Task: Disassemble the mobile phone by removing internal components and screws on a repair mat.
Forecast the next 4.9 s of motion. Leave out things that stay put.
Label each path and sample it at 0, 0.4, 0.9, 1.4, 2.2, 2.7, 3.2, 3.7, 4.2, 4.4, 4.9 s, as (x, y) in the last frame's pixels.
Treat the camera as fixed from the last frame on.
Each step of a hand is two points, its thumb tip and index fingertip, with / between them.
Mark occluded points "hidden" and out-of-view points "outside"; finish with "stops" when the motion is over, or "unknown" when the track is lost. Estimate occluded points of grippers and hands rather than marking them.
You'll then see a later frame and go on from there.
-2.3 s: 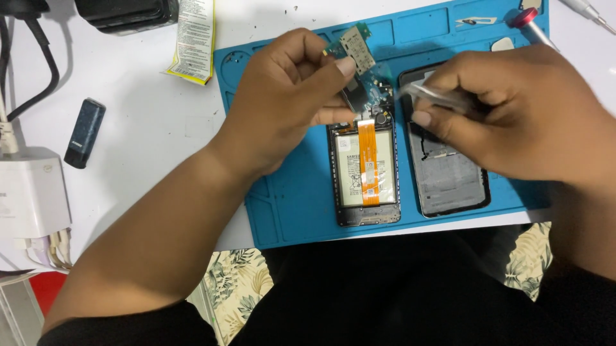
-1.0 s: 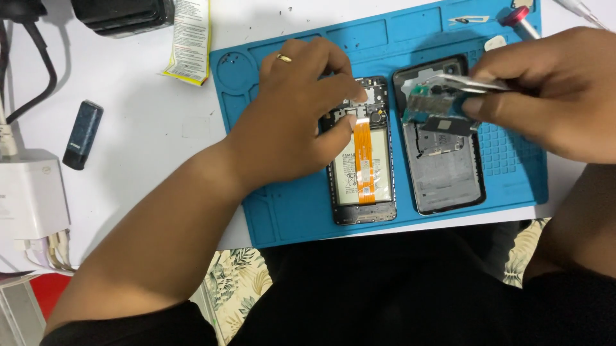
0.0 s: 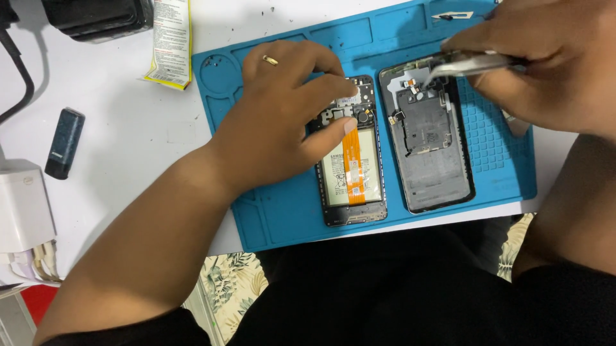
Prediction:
green phone motherboard: (420, 94) (418, 91) (408, 83) stops
curved metal tweezers: (474, 65) (456, 104) (445, 82) (405, 99) (384, 108) (383, 107) (446, 105) (453, 122) (466, 83) (438, 76) (379, 81)
phone chassis with battery and orange flex cable: (351, 152) (348, 150) (348, 151) (347, 153) (348, 154) (348, 153) (346, 152) (347, 150) (344, 152) (339, 148) (338, 150)
small round vibration motor: (364, 117) (364, 117) (364, 117) (364, 117) (364, 117) (360, 119) (410, 122) (416, 131) (415, 132) (415, 132) hidden
left hand: (346, 122)/(353, 98) (348, 153)/(359, 90) (347, 158)/(354, 108) (346, 167)/(351, 117) (346, 168)/(351, 120) (344, 168)/(351, 115) (329, 149)/(355, 86) (314, 222)/(368, 95) (319, 224)/(376, 137) (338, 170)/(344, 62) (316, 94)/(323, 81)
right hand: (452, 73)/(455, 72) (458, 119)/(450, 79) (437, 111)/(439, 76) (428, 112)/(409, 82) (421, 105)/(398, 89) (416, 110)/(391, 89) (459, 105)/(442, 92) (471, 122)/(454, 106) (478, 71)/(471, 73) (450, 72)/(444, 52) (394, 90)/(391, 68)

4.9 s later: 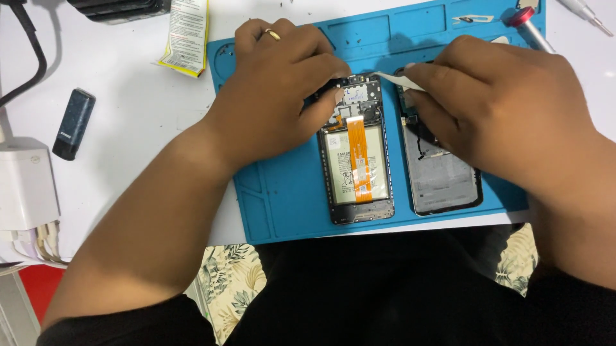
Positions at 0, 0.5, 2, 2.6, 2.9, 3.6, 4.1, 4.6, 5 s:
curved metal tweezers: (402, 82) (393, 81) (393, 83) (393, 83) (380, 84) (391, 83) (398, 90) (396, 89) (391, 87)
right hand: (416, 92)/(415, 68) (412, 89)/(410, 72) (404, 98)/(408, 73) (402, 93)/(405, 76) (401, 91)/(402, 89) (398, 88)/(402, 75) (398, 86)/(415, 88) (393, 86)/(414, 90) (396, 83)/(418, 107)

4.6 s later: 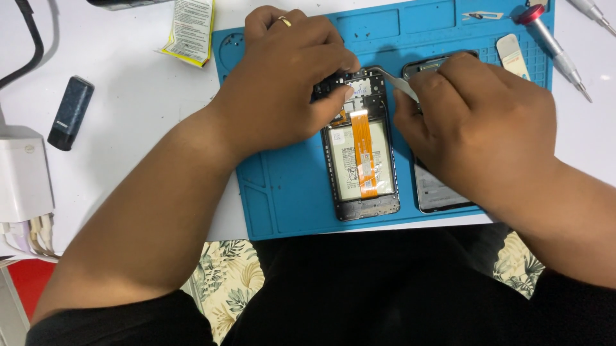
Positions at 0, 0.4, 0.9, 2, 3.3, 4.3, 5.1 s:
curved metal tweezers: (402, 86) (397, 84) (419, 78) (416, 78) (420, 77) (406, 86) (419, 79)
left hand: (351, 92)/(354, 73) (351, 91)/(355, 74) (352, 91)/(355, 71) (359, 77)/(356, 70) stops
right hand: (400, 83)/(421, 87) (403, 80)/(425, 104) (405, 81)/(424, 71) (402, 78)/(422, 74) (408, 79)/(433, 74) (395, 86)/(412, 77) (398, 80)/(422, 76)

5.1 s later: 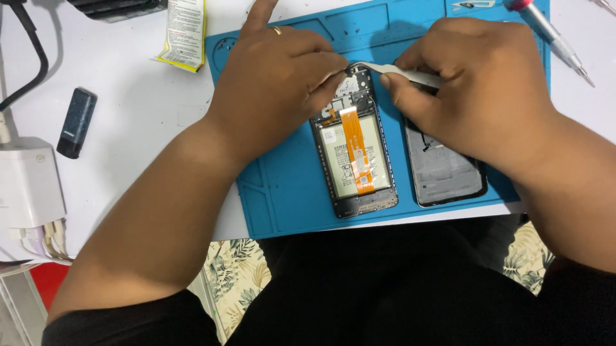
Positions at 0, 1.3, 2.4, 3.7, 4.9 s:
curved metal tweezers: (406, 74) (387, 77) (395, 59) (456, 29) (435, 117)
small black earpiece speaker: hidden hidden (354, 49) (364, 63) (381, 101)
left hand: (347, 73)/(340, 70) (336, 76)/(345, 58) (352, 62)/(344, 44) (353, 72)/(361, 51) (371, 105)/(372, 87)
right hand: (385, 77)/(409, 71) (380, 81)/(395, 77) (400, 60)/(414, 66) (424, 61)/(445, 29) (382, 122)/(395, 97)

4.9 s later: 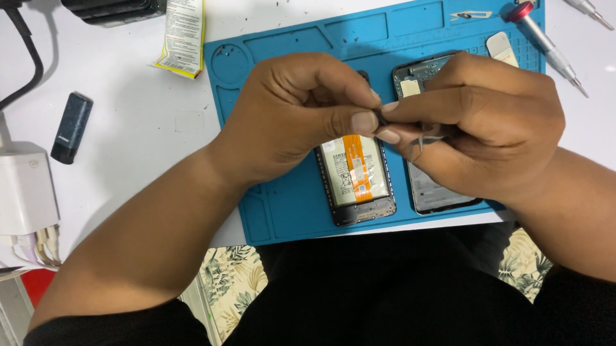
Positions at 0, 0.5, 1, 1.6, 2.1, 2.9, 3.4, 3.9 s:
curved metal tweezers: (433, 133) (438, 124) (464, 83) (462, 82) (467, 20) hidden hidden hidden
phone chassis with battery and orange flex cable: (352, 153) (352, 153) (352, 153) (352, 153) (361, 153) (356, 158) (332, 155) (337, 161)
small black earpiece speaker: (380, 117) (386, 113) (417, 120) (450, 127) stops
left hand: (371, 121)/(372, 104) (374, 121)/(373, 106) (364, 83)/(360, 82) (368, 82)/(361, 85) (346, 97)/(357, 78) (339, 198)/(363, 126) (338, 187)/(337, 123) (360, 157)/(309, 93)
right hand: (381, 136)/(394, 112) (386, 122)/(395, 104) (454, 108)/(473, 107) (469, 101)/(468, 89) (454, 35)/(464, 37) outside/(515, 38) outside outside/(564, 15)

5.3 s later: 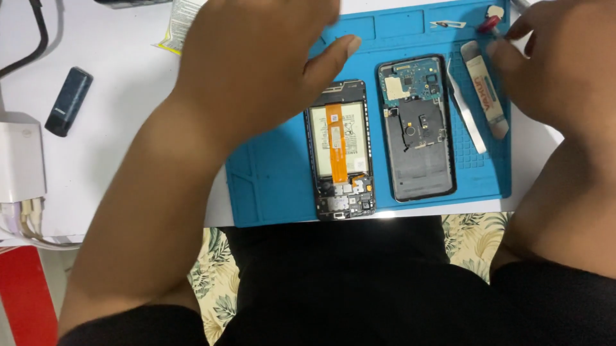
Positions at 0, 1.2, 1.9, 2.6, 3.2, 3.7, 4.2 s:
silver screwdriver with red cap: (501, 37) (441, 30) (409, 81) hidden hidden hidden hidden
left hand: (353, 38)/(318, 36) (321, 143)/(332, 85) (321, 149)/(335, 83) (321, 146)/(332, 86) stops
right hand: (487, 39)/(515, 41) (423, 46)/outside (381, 99)/(401, 56) (369, 103)/(372, 77) (409, 92)/(355, 89) (394, 113)/(368, 71) (384, 106)/(348, 84)

